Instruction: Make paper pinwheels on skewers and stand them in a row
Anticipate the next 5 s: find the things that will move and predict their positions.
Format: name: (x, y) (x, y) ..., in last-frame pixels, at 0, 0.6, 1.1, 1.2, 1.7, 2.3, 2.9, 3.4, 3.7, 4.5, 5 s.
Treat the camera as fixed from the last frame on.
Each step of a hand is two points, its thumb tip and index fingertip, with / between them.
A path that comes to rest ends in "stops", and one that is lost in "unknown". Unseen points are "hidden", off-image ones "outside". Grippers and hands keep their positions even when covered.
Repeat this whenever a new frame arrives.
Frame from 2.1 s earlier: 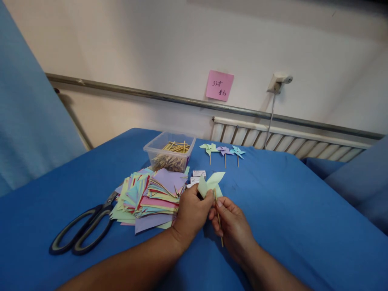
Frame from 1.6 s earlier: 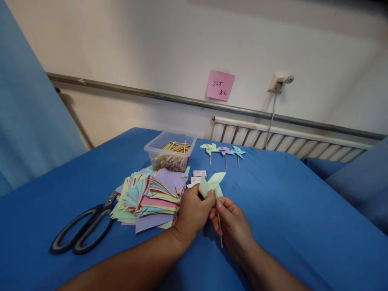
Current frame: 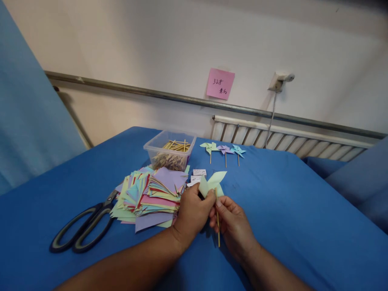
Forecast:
light green pinwheel on a skewer: (213, 185) (213, 186) (213, 186) (213, 186) (213, 185) (215, 186) (217, 186) (219, 184) (225, 184) (213, 188) (214, 184)
left hand: (213, 190)/(211, 197) (213, 190)/(211, 197) (213, 191)/(211, 198) (213, 191)/(211, 198) (214, 191)/(211, 198) (215, 191)/(212, 199) (216, 194)/(215, 200) (222, 198)/(224, 196) (213, 191)/(212, 179) (211, 183)/(207, 178) (216, 189)/(213, 194)
right hand: (216, 199)/(215, 209) (216, 200)/(215, 208) (216, 201)/(215, 208) (215, 201)/(215, 209) (218, 197)/(218, 210) (218, 197)/(217, 210) (220, 197)/(219, 209) (222, 192)/(222, 205) (226, 192)/(224, 197) (214, 203)/(215, 199) (219, 197)/(217, 200)

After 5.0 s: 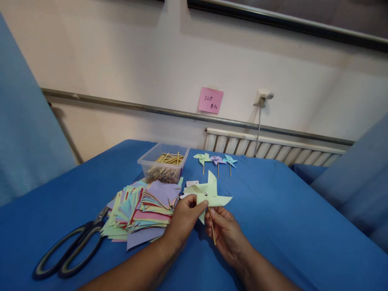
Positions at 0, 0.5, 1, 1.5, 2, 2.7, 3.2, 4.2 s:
light green pinwheel on a skewer: (207, 196) (205, 199) (200, 195) (199, 194) (195, 190) (243, 158) (239, 160) (239, 161)
left hand: (209, 201)/(206, 206) (206, 197)/(205, 206) (201, 194)/(195, 204) (200, 194)/(194, 202) (195, 189)/(189, 200) (214, 220)/(217, 220) (213, 224)/(215, 225) (212, 224)/(215, 225)
right hand: (211, 209)/(210, 211) (207, 212)/(205, 214) (200, 219)/(202, 222) (195, 224)/(200, 229) unknown

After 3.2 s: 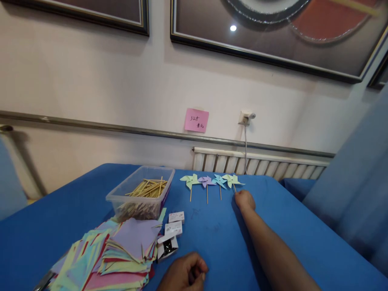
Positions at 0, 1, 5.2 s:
purple slit paper square: (135, 236) (135, 236) (125, 250)
right hand: (236, 196)/(239, 194) (237, 197)/(240, 195) (139, 265)/(142, 257)

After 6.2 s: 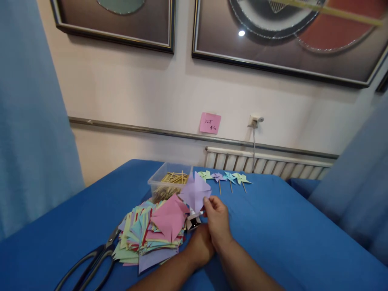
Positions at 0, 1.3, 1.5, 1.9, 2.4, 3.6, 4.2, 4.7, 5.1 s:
purple slit paper square: (196, 192) (216, 216) (216, 217) (214, 217) (217, 221) (222, 219) (223, 222) (222, 224) (225, 238)
left hand: (216, 224)/(219, 234) (219, 214)/(218, 212) (220, 215)/(218, 214) (217, 213)/(215, 210) (218, 218)/(217, 212) (221, 223)/(223, 216) (225, 228)/(224, 220) (225, 228)/(224, 226) (225, 242)/(225, 244)
right hand: (205, 199)/(204, 207) (227, 222)/(226, 222) (229, 219)/(230, 225) (231, 218)/(227, 221) (231, 220)/(227, 208) (229, 222)/(230, 225) (228, 223)/(229, 228) (230, 223)/(234, 212) (228, 240)/(225, 224)

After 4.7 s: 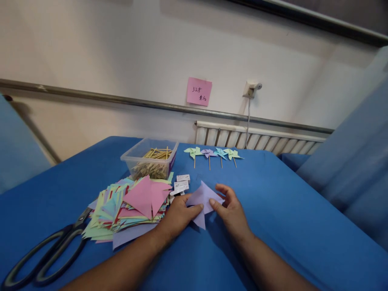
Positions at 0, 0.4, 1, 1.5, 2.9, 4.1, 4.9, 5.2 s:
purple slit paper square: (203, 201) (204, 215) (210, 196) (209, 197) (210, 198) (193, 188) (197, 191) (199, 193)
left hand: (205, 206)/(206, 203) (204, 219)/(205, 220) (214, 208)/(210, 205) (213, 206)/(209, 207) (214, 209)/(212, 208) (195, 190)/(197, 195) (199, 194)/(200, 197) (201, 196)/(202, 199)
right hand: (211, 200)/(217, 189) (207, 218)/(206, 201) (215, 197)/(214, 189) (215, 197)/(212, 191) (214, 199)/(212, 189) (207, 205)/(211, 189) (206, 212)/(200, 207) (206, 205)/(205, 207)

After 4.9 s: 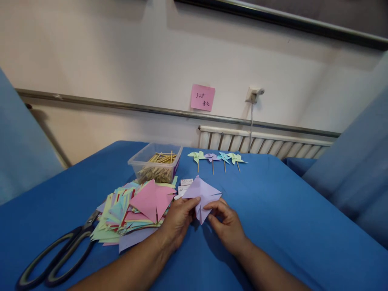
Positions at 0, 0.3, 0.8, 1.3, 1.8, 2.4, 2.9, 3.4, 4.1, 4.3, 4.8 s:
purple slit paper square: (201, 196) (204, 198) (206, 200) (208, 202) (208, 203) (207, 204) (207, 204) (211, 222) (218, 204) (216, 204) (201, 196)
left hand: (203, 198)/(205, 202) (205, 201)/(206, 204) (207, 204)/(207, 205) (210, 207)/(210, 209) (210, 207)/(210, 213) (211, 208)/(209, 213) (208, 207)/(209, 208) (212, 225)/(215, 224) (212, 206)/(215, 201) (212, 205)/(214, 201) (200, 195)/(202, 197)
right hand: (211, 217)/(204, 211) (210, 209)/(210, 212) (211, 209)/(213, 215) (212, 211)/(215, 217) (211, 211)/(215, 217) (211, 210)/(215, 217) (220, 201)/(221, 196) (210, 223)/(206, 215) (217, 201)/(215, 194) (215, 201)/(212, 196) (216, 203)/(217, 201)

